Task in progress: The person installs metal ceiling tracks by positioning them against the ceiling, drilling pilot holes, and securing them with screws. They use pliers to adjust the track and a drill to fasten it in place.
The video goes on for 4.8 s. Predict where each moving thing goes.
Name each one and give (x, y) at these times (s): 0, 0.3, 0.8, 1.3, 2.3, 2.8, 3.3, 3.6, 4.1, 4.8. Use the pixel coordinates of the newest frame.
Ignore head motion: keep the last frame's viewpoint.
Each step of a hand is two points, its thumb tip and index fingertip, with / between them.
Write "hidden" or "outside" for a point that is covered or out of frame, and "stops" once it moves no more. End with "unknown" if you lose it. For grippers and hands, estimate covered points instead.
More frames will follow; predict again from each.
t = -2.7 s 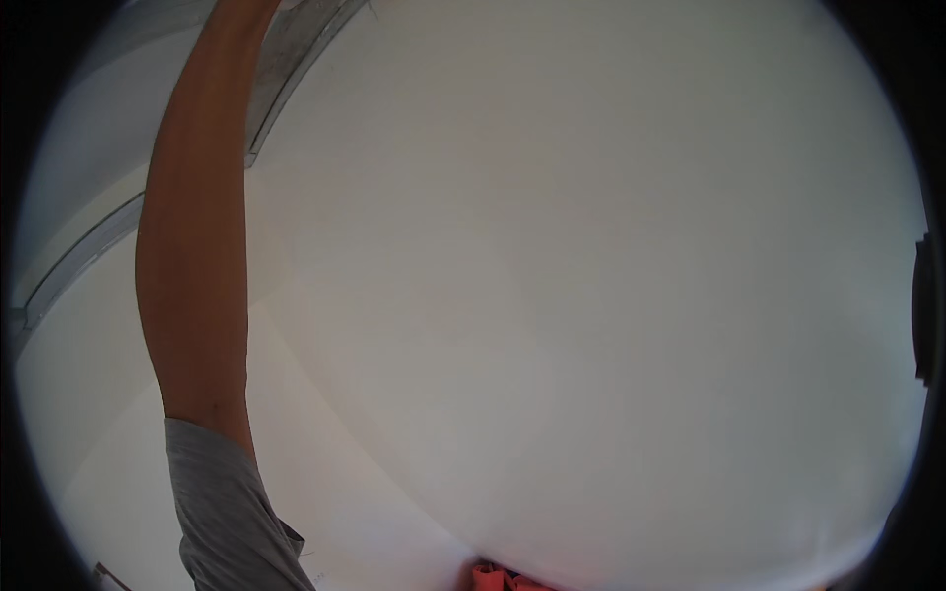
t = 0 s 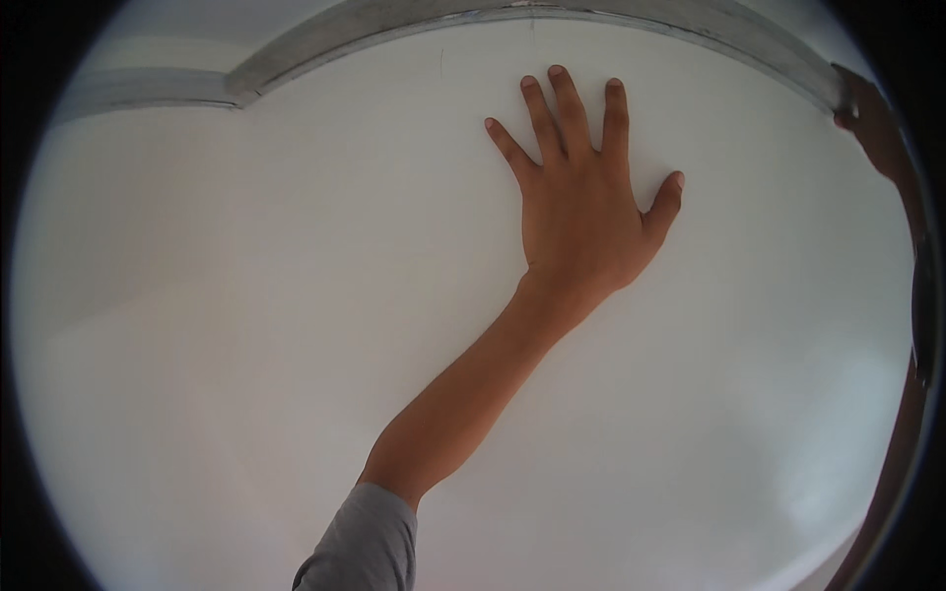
short gray metal track: (709, 27) (777, 33) (762, 190) outside outside outside outside outside outside outside
left hand: (665, 176)/(605, 86) (729, 194)/(672, 89) (575, 201)/(508, 108) outside outside outside outside outside outside outside

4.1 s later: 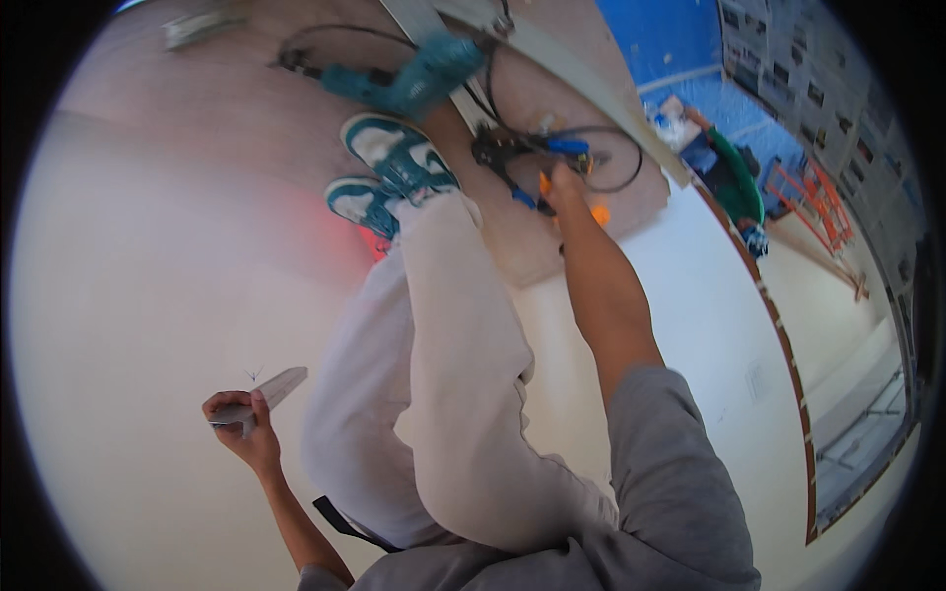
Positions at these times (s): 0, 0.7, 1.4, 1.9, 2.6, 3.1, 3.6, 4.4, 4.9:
short gray metal track: (263, 399) outside hidden hidden hidden outside outside outside hidden
orange and black pliers: (576, 164) outside hidden hidden hidden hidden hidden hidden hidden
left hand: (254, 392)/(232, 396) outside unknown
right hand: (556, 169)/(552, 172) (590, 570)/(573, 564) unknown

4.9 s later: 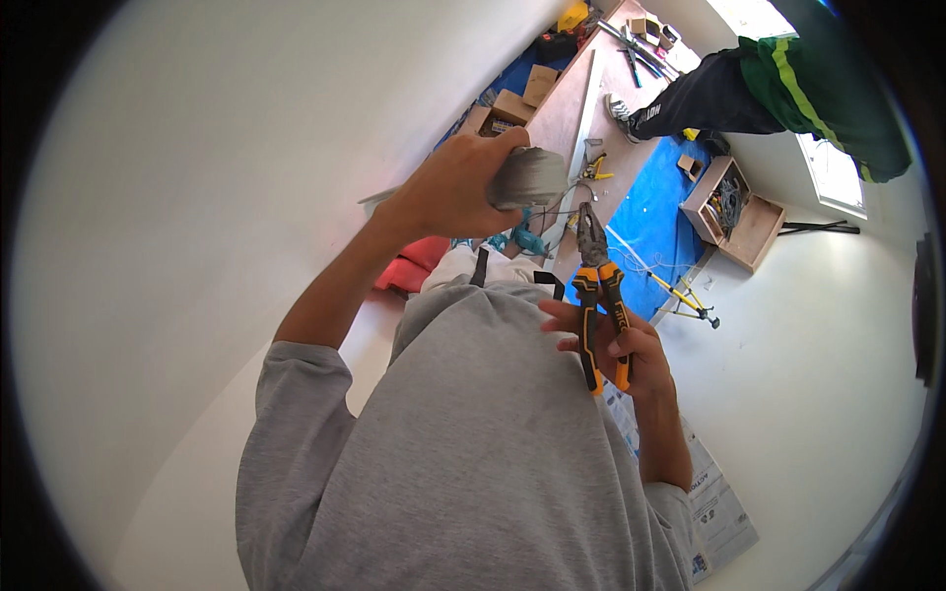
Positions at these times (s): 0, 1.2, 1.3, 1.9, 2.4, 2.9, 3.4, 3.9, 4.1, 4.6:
short gray metal track: (495, 182) (199, 58) (150, 67) hidden hidden hidden hidden hidden hidden hidden
orange and black pliers: (599, 284) (551, 130) (543, 128) hidden hidden hidden hidden hidden hidden hidden
left hand: (515, 207)/(522, 153) (93, 125)/(116, 118) (58, 155)/(76, 150) unknown
right hand: (612, 355)/(578, 279) (537, 143)/(536, 107) (522, 134)/(524, 99) unknown

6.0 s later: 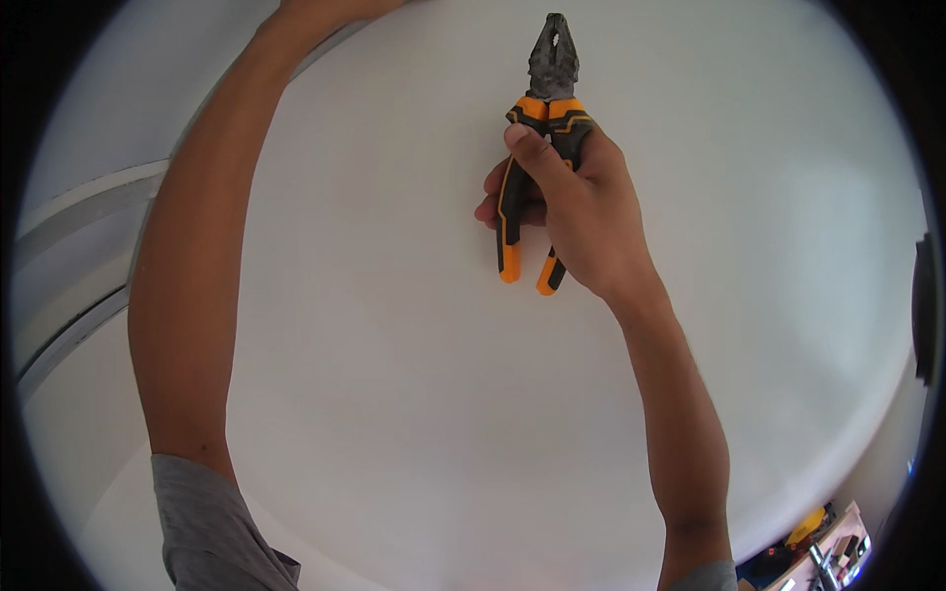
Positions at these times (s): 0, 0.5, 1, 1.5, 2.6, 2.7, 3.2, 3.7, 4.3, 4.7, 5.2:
short gray metal track: (328, 47) (331, 44) (329, 15) (252, 87) (224, 92) (220, 96) (290, 14) (276, 29) (244, 48) (212, 87) (200, 103)
orange and black pliers: (544, 136) (538, 135) (519, 130) (516, 156) (485, 272) (479, 272) (524, 23) outside (380, 91) (367, 192) (404, 241)
left hand: outside outside outside outside (233, 143)/(213, 135) (230, 145)/(209, 139) (223, 149)/(206, 137) (217, 149)/(200, 143) (216, 143)/(204, 134) (216, 141)/(196, 123) (195, 132)/(193, 106)
right hand: (515, 128)/(517, 146) (510, 125)/(509, 141) (492, 127)/(493, 145) (485, 142)/(500, 161) (461, 157)/(502, 169) (444, 150)/(494, 162) outside/(503, 6) outside (335, 55)/(397, 64) (338, 53)/(389, 63) (321, 43)/(369, 66)

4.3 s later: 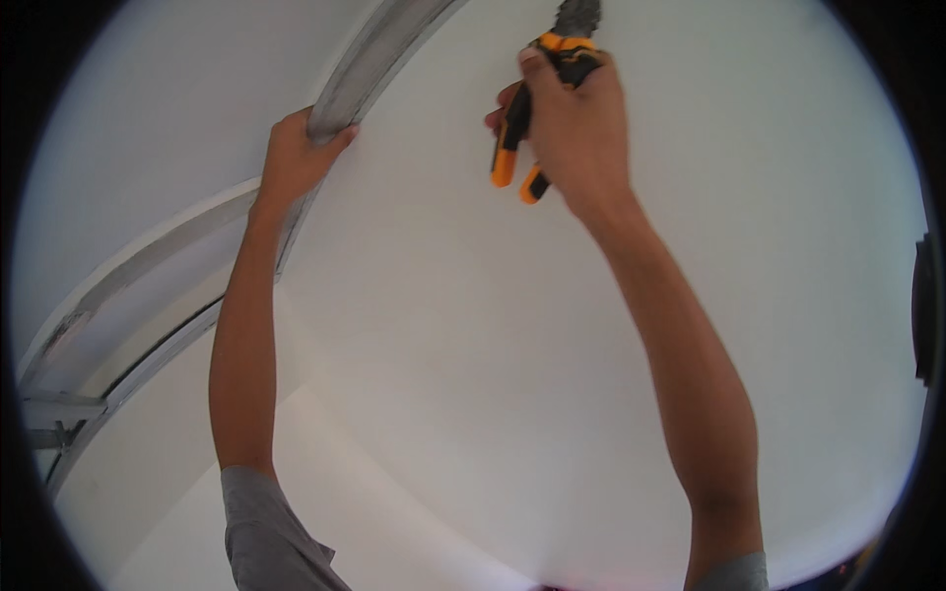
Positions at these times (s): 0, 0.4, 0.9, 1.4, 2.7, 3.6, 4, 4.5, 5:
short gray metal track: (370, 62) (346, 91) (336, 103) (337, 102) outside outside outside stops
orange and black pliers: (554, 77) (559, 106) (576, 124) (578, 86) hidden outside outside outside outside
left hand: (360, 129)/(339, 126) (364, 125)/(333, 115) (344, 117)/(335, 99) (350, 112)/(303, 45) outside outside outside stops
right hand: (530, 56)/(546, 68) (558, 54)/(561, 64) (564, 48)/(557, 63) (541, 40)/(553, 64) unknown

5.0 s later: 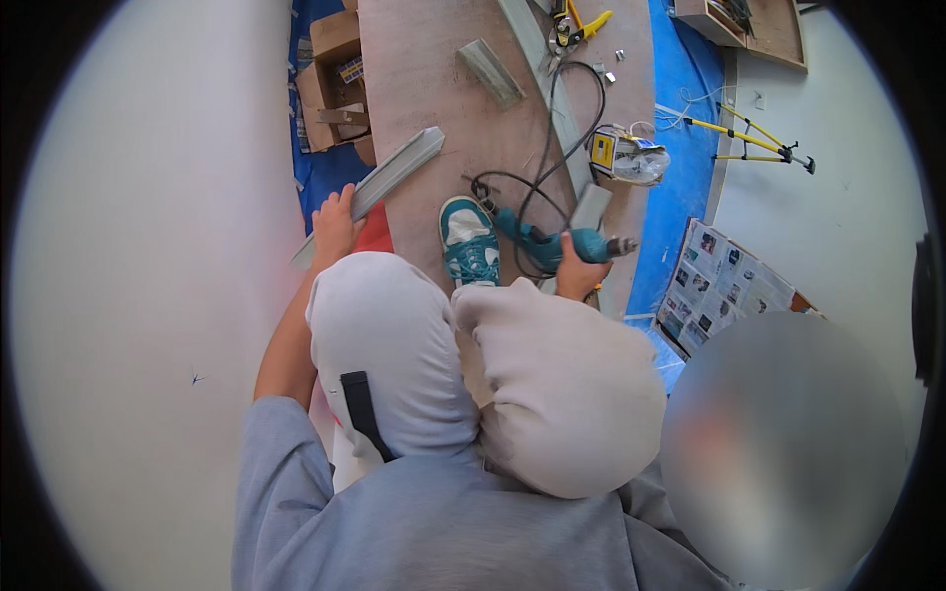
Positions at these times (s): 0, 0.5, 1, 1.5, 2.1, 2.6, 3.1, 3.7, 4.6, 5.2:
teal corded drill: (562, 247) (609, 214) (523, 159) (496, 195) (497, 195) (504, 143) (480, 145) (461, 133) (455, 133) (454, 127)
left hand: (362, 219)/(351, 187) (359, 214)/(351, 182) (359, 207)/(348, 177) (361, 204)/(347, 176) (358, 206)/(348, 175) (356, 203)/(345, 175) (356, 200)/(349, 176) (358, 196)/(350, 169) stops
right hand: (565, 233)/(603, 242) (603, 232)/(613, 172) (527, 164)/(535, 137) (483, 239)/(524, 192) (516, 241)/(524, 194) (521, 181)/(527, 179) (508, 182)/(515, 183) (493, 160)/(506, 165) (492, 161)/(509, 162) (489, 152)/(505, 157)

